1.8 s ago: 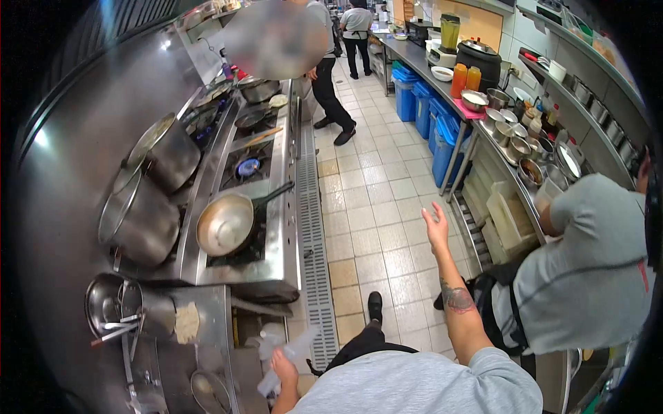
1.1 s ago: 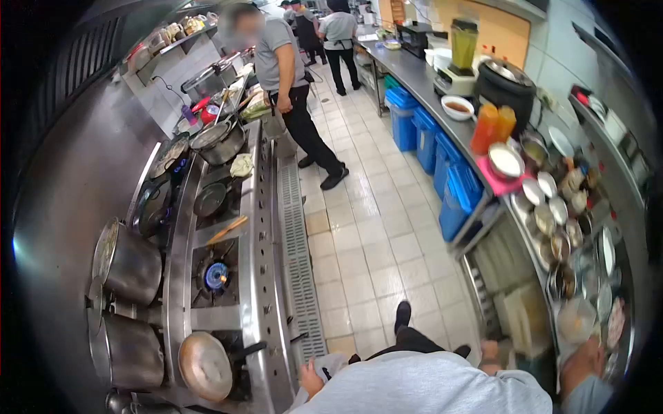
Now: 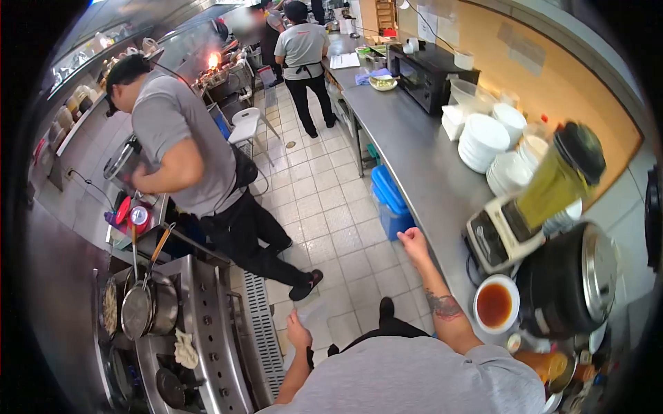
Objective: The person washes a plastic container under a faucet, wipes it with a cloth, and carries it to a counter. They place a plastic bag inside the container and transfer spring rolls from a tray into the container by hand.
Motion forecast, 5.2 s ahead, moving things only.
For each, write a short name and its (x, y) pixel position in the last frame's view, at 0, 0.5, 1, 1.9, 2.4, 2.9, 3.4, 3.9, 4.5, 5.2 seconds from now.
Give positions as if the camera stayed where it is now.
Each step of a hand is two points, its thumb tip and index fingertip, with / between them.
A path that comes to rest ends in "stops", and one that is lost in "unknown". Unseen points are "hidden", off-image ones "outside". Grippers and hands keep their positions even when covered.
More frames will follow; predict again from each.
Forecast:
clear plastic container: (313, 326) (302, 263) (296, 160) (265, 145) (253, 149) (253, 132) (237, 123) (202, 110) (200, 96) (200, 98)
cream wiping cloth: hidden (189, 111) (189, 111) (189, 111) (189, 111) (188, 112) (199, 113) (214, 107) (203, 101) (211, 102)
left hand: (299, 328)/(295, 310) (296, 275)/(283, 268) (284, 171)/(280, 164) (259, 150)/(255, 153) (258, 149)/(256, 155) (255, 126)/(253, 132) (242, 117)/(240, 123) (219, 101)/(212, 108) (221, 87)/(211, 93) (220, 89)/(213, 95)
right hand: (398, 234)/(403, 234) (344, 125)/(346, 137) (334, 103)/(336, 103) (279, 96)/(280, 96) (229, 97)/(226, 95) (189, 108)/(184, 108) (194, 110)/(193, 109) (218, 98)/(215, 99) (208, 95)/(200, 96) (214, 97)/(210, 94)

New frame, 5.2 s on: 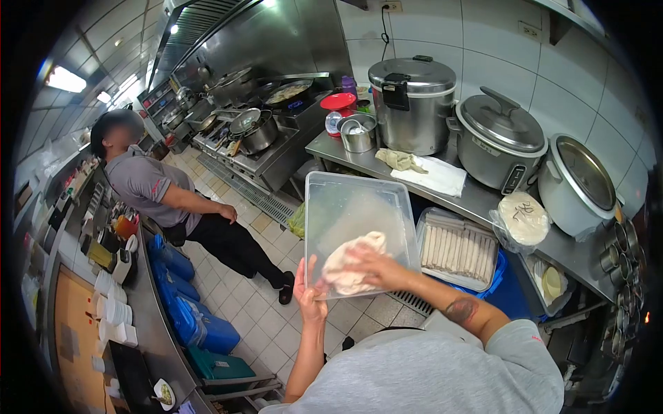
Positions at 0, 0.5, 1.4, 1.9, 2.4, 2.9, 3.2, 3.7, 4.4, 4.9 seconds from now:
clear plastic container: (360, 234) (370, 239) (351, 245) (312, 270) (314, 322) (315, 306) (315, 320) (290, 296) (326, 247) (348, 232)
cream wiping cloth: (352, 263) (358, 258) (398, 278) (350, 283) (339, 292) (365, 248) (325, 262) (387, 212) (366, 156) (361, 181)
left hand: (315, 289)/(302, 260) (324, 285)/(316, 258) (305, 277)/(297, 256) (295, 263)/(284, 257) (289, 292)/(287, 307) (250, 315)/(257, 319) (327, 304)/(301, 310) (228, 325)/(225, 319) (313, 311)/(292, 309) (346, 291)/(328, 292)
right hand: (366, 281)/(345, 263) (351, 275)/(328, 253) (403, 288)/(390, 288) (352, 295)/(346, 287) (338, 312)/(328, 303) (361, 276)/(334, 239) (324, 278)/(304, 263) (369, 256)/(345, 228) (363, 155)/(359, 142) (347, 174)/(347, 158)

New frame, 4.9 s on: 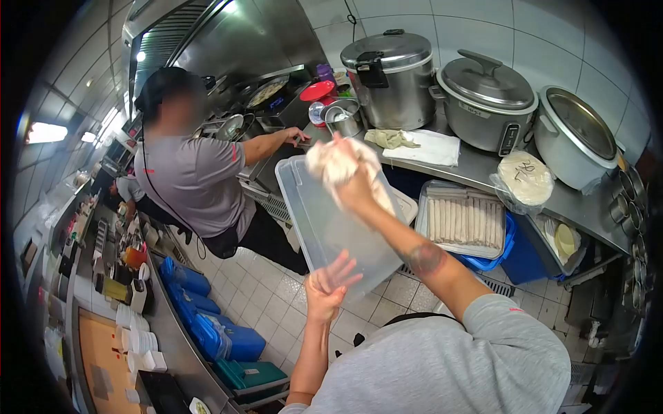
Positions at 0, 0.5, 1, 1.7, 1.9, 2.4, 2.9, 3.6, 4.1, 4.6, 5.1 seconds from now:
clear plastic container: (340, 226) (324, 221) (369, 232) (336, 239) (347, 241) (337, 262) (272, 337) (244, 394) (248, 368) (262, 289) (328, 208)
cream wiping cloth: (347, 169) (356, 244) (381, 209) (376, 236) (368, 268) (368, 231) (373, 298) (299, 331) (331, 323) (362, 260) (450, 144)
left hand: (348, 286)/(331, 290) (317, 279)/(306, 258) (288, 295)/(288, 278) (298, 270)/(295, 249) (307, 266)/(306, 248) (332, 290)/(316, 251) (308, 320)/(291, 302) (286, 356)/(271, 355) (283, 362)/(269, 354) (281, 334)/(269, 324) (320, 253)/(315, 247)
right hand: (331, 166)/(328, 148) (348, 265)/(344, 232) (385, 168)/(370, 175) (365, 256)/(368, 261) (352, 293)/(335, 293) (357, 223)/(344, 214) (379, 313)/(360, 298) (300, 359)/(282, 361) (329, 342)/(329, 346) (355, 252)/(357, 250) (455, 139)/(453, 128)

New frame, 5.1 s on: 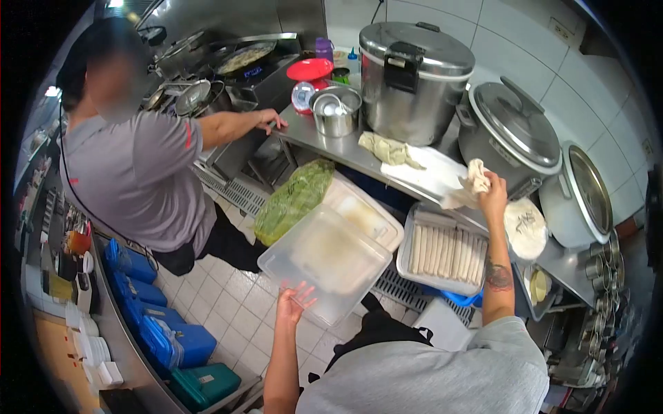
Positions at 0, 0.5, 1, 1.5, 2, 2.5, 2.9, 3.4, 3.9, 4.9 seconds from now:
clear plastic container: (324, 263) (339, 222) (320, 265) hidden hidden hidden hidden hidden hidden hidden
cream wiping cloth: (469, 184) (486, 196) hidden hidden hidden hidden hidden hidden hidden hidden
left hand: (296, 293)/(287, 278) (310, 266)/(290, 267) (352, 356)/(353, 357) (319, 409)/(332, 410) outside unknown
right hand: (485, 188)/(487, 175) (446, 201)/(452, 192) (327, 256)/(310, 245) outside outside unknown

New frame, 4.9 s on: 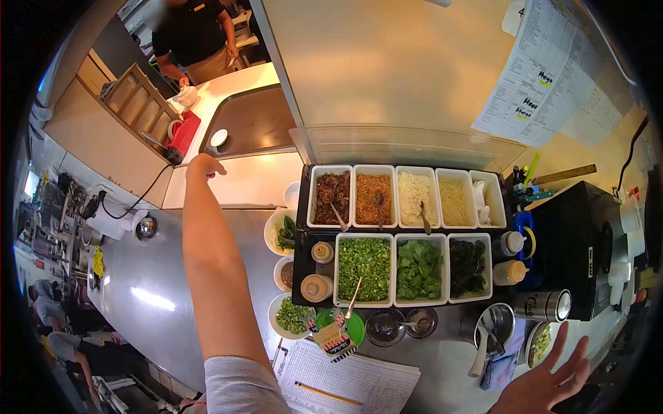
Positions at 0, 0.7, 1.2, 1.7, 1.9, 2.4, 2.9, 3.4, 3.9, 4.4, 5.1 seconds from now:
left hand: (215, 172)/(211, 171) (233, 129)/(223, 104) (205, 144)/(185, 126) (217, 166)/(209, 168) (220, 166)/(213, 168) (234, 172)/(226, 169) (261, 196)/(246, 192) (261, 195)/(247, 194) (238, 134)/(218, 127) (227, 123)/(208, 116) (228, 115)/(207, 113)
right hand: outside/(581, 398) (472, 406)/(484, 385) (477, 403)/(477, 403) (468, 397)/(471, 392) (465, 396)/(472, 385) (458, 388)/(475, 369) stops

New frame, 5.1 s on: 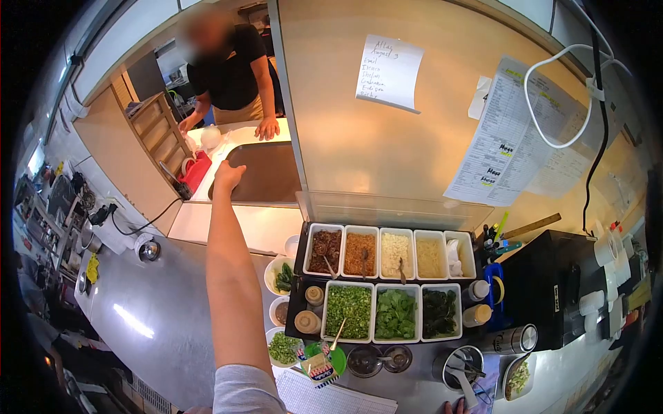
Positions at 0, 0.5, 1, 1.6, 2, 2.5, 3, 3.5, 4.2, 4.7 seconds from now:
clear plastic bag: hidden (200, 102) (200, 102) (221, 155) (376, 219) hidden hidden hidden hidden hidden
left hand: (244, 168)/(226, 162) (243, 152)/(212, 160) (230, 141)/(211, 169) (194, 132)/(196, 131) (400, 282)/(403, 252) unknown

